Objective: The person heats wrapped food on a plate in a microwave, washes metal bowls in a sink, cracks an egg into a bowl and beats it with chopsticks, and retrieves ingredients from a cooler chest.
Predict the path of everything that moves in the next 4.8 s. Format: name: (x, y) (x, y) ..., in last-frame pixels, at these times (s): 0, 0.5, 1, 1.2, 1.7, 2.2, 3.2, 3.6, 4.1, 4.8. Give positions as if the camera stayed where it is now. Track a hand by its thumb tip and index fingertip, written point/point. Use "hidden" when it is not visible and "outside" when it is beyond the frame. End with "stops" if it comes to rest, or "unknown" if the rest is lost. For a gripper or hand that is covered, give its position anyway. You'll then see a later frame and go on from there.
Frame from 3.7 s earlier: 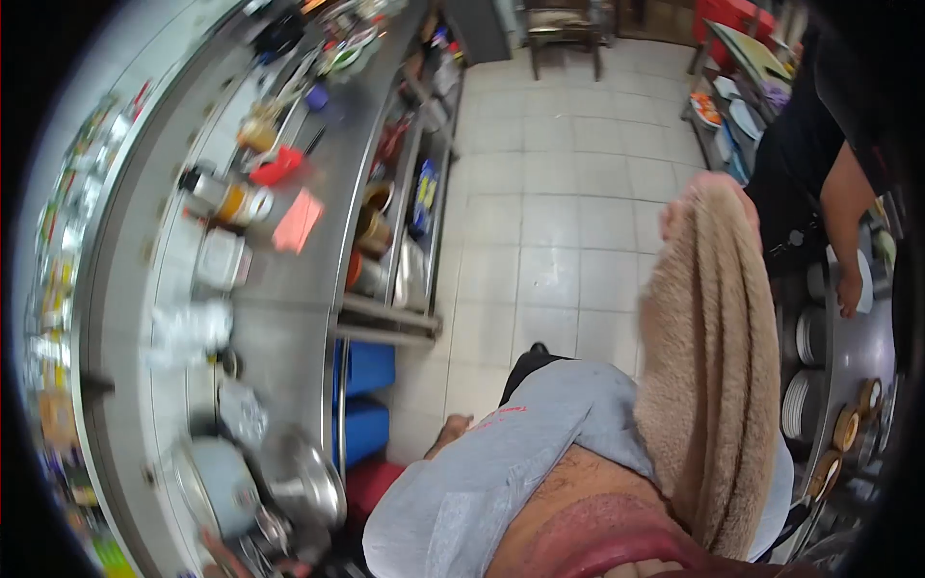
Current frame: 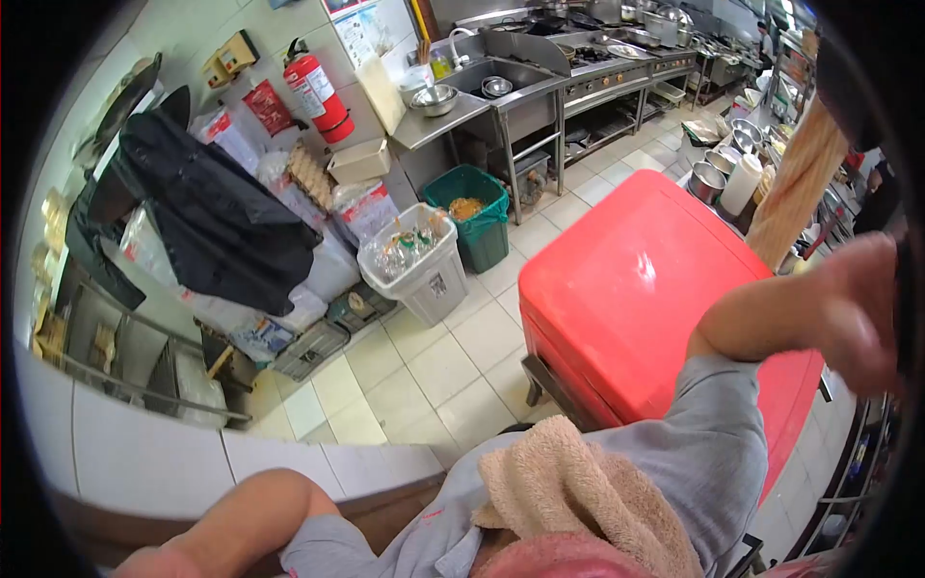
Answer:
small steel bowl: (496, 85) (496, 85) (496, 85) (496, 85) (496, 85) (496, 85) (475, 68) (490, 68) (486, 70) (464, 73)
wide steel bowl: hidden hidden (494, 87) (494, 87) (494, 87) (494, 87) (495, 73) stops

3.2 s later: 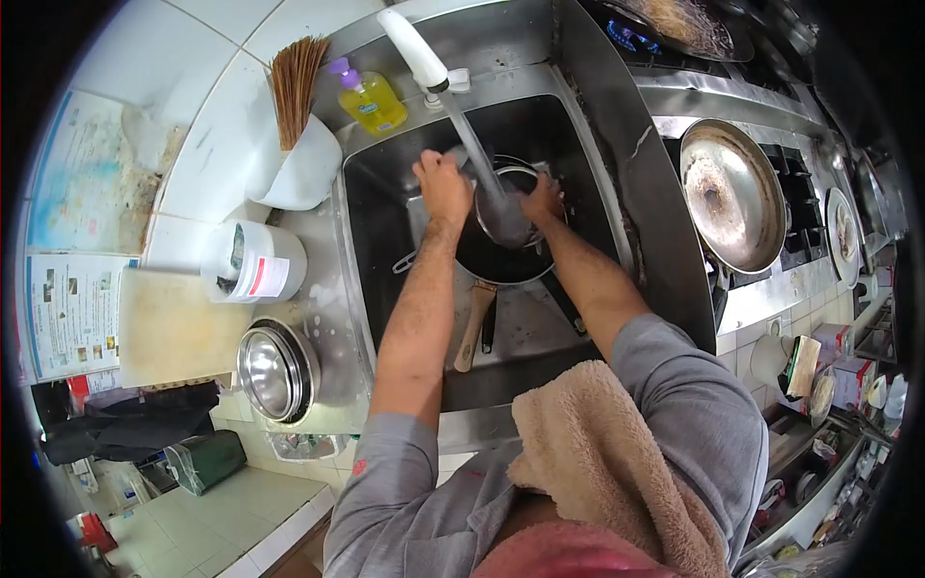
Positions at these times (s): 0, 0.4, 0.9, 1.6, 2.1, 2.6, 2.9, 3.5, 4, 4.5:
small steel bowl: (454, 168) (511, 173) (483, 196) (386, 228) (222, 383) (266, 374) stops
medium steel bowl: (506, 207) (509, 236) (509, 236) (509, 236) (509, 236) (531, 223) (520, 234) (504, 238) (501, 214) (503, 207)
wide steel bowl: (517, 199) (509, 246) (509, 246) (509, 246) (509, 246) (509, 246) (522, 216) (519, 229) (520, 218) (531, 221)
left hand: (455, 173)/(454, 165) (484, 158)/(482, 146) (427, 199)/(415, 190) (273, 365)/(279, 361) (213, 405)/(212, 403) (418, 268)/(403, 255) (512, 239)/(489, 235) (487, 214)/(487, 207) (476, 197)/(469, 181) (496, 178)/(497, 167)
right hand: (527, 191)/(541, 176) (550, 205)/(550, 184) (494, 190)/(496, 178) (399, 207)/(361, 200) (265, 303)/(270, 265) (525, 228)/(552, 198) (531, 215)/(530, 187) (521, 182)/(503, 164) (539, 184)/(536, 173) (508, 165)/(516, 161)

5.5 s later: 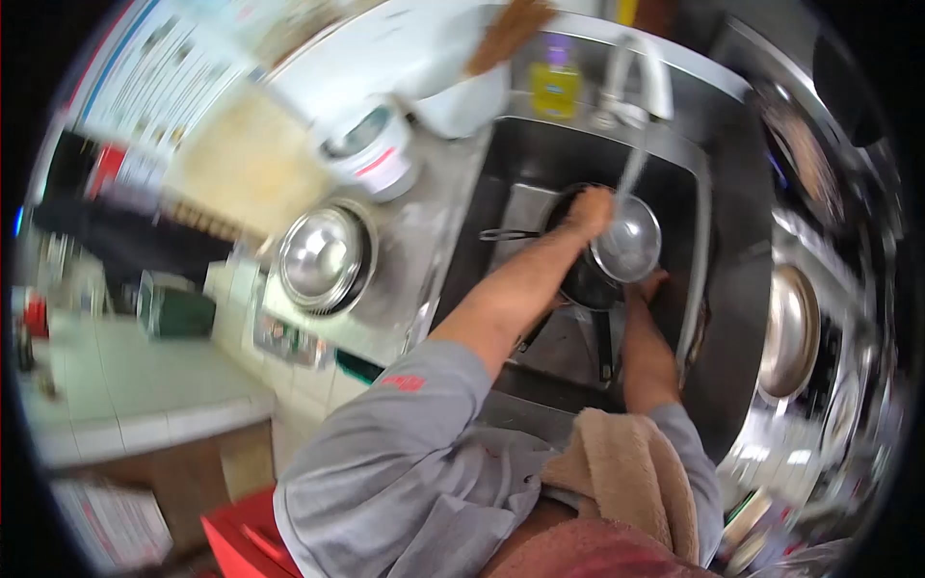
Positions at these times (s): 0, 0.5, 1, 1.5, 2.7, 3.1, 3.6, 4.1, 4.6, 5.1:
medium steel bowl: (626, 238) (592, 232) (494, 226) (316, 246) (361, 216) hidden hidden hidden hidden hidden
wide steel bowl: (627, 256) (623, 256) (622, 255) (618, 254) (589, 251) (622, 237) (622, 240) (634, 218) (546, 260) (333, 299)
left hand: (606, 205)/(604, 203) (596, 214)/(600, 202) (469, 249)/(466, 252) (285, 267)/(264, 263) (233, 268)/(248, 248) (289, 252)/(264, 247) (598, 265)/(584, 262) (620, 197)/(623, 188) (539, 253)/(566, 235) (387, 255)/(374, 228)
right hand: (628, 261)/(645, 262) (631, 270)/(654, 271) (637, 275)/(655, 264) (643, 226)/(645, 217) (387, 201)/(390, 184) (628, 254)/(649, 274) (654, 233)/(657, 215) (632, 249)/(634, 237) (631, 121)/(638, 111) (533, 213)/(517, 190)

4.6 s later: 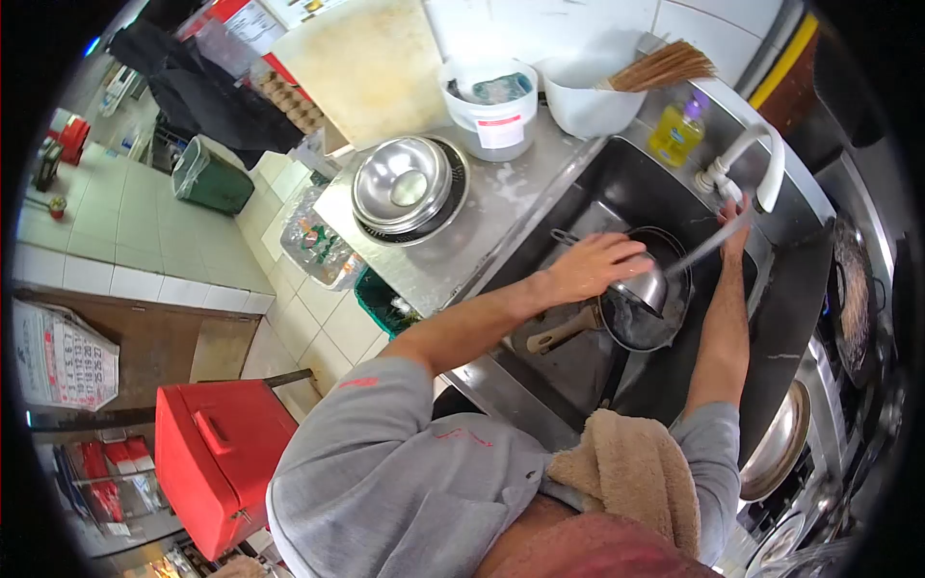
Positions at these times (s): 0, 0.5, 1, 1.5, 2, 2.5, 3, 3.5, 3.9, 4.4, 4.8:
small steel bowl: (399, 182) (399, 182) (406, 183) (416, 187) (427, 154) (479, 205) (547, 281) (575, 377) (554, 497) outside outside
wide steel bowl: (637, 282) (479, 225) (581, 295) (558, 307) (536, 287) (388, 292) (523, 338) (576, 463) outside outside outside
stack of steel bowls: (402, 186) (402, 186) (403, 188) (413, 194) (434, 154) (487, 214) (567, 290) (593, 369) (570, 494) outside outside
steel colander: (423, 202) (423, 202) (423, 202) (423, 202) (423, 202) (423, 202) (423, 202) (423, 202) (444, 223) outside outside
left hand: (615, 272)/(646, 268) (495, 209)/(493, 179) (416, 155)/(416, 135) (404, 173)/(406, 162) (417, 168)/(433, 158) (505, 198)/(546, 201) (553, 276)/(559, 242) (415, 179)/(398, 158) (445, 261)/(451, 242) (579, 572)/(606, 568) (593, 573)/(603, 575)
right hand: (729, 197)/(737, 191) (633, 236)/(622, 209) (607, 325)/(619, 315) (597, 339)/(614, 330) (599, 336)/(634, 311) (528, 302)/(547, 252) (511, 350)/(603, 367) (569, 388)/(589, 375) (553, 513)/(579, 509) outside outside

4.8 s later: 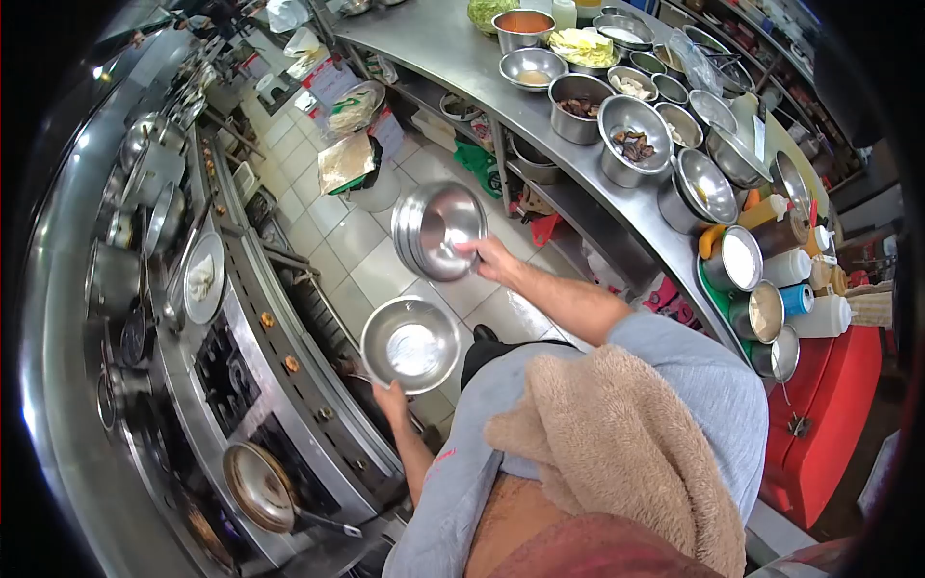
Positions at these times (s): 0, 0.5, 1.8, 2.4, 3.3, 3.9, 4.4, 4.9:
beige towel: (622, 441) (622, 441) (622, 441) (622, 441) (622, 441) outside outside outside
small steel bowl: (449, 231) (445, 51) outside (430, 19) stops
wide steel bowl: (416, 233) (434, 59) hidden hidden hidden hidden hidden hidden
stack of steel bowls: (438, 231) (441, 56) (453, 32) stops
steel colander: (410, 344) (498, 156) (491, 44) hidden hidden hidden hidden hidden
left hand: (395, 383)/(383, 368) (475, 187)/(476, 182) (398, 115)/(401, 117) (363, 44)/(364, 44) outside outside outside outside
right hand: (459, 244)/(455, 233) (451, 63)/(462, 61) outside outside outside outside outside outside

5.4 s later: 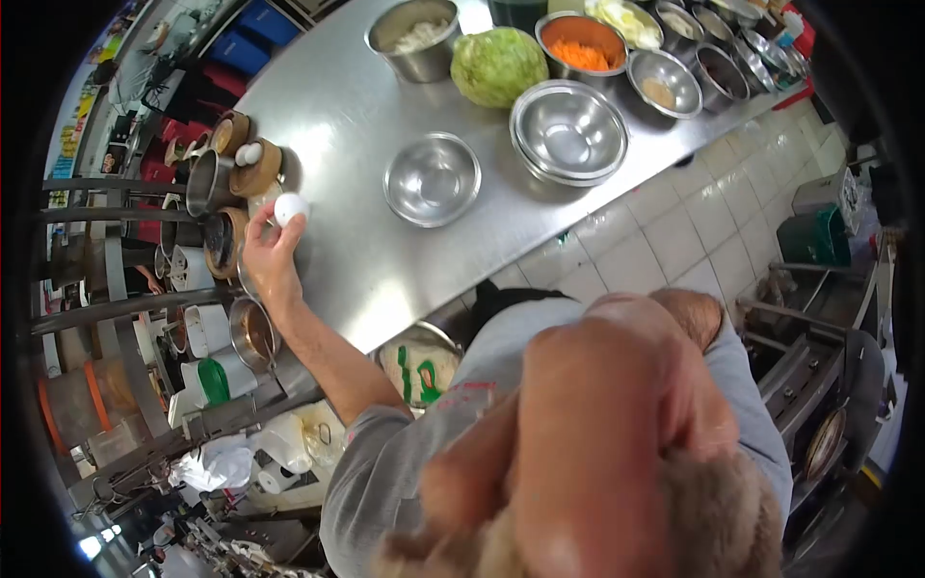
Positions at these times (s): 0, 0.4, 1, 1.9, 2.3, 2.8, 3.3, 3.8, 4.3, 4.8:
beige towel: (694, 527) (667, 484) stops
small steel bowl: (432, 179) (432, 179) (432, 180) (434, 208) stops
white egg: (291, 210) (448, 248) (599, 349) (553, 330) (517, 475) (515, 327) (437, 216) stops
left hand: (297, 214)/(274, 203) (426, 225)/(409, 197) (453, 229)/(439, 203) (185, 412)/(144, 403) unknown
right hand: (669, 554)/(527, 544) (585, 377)/(550, 350) (545, 242)/(551, 211) (556, 230)/(570, 207) (571, 221)/(567, 197) (517, 207)/(522, 190) (481, 164)/(489, 140) unknown

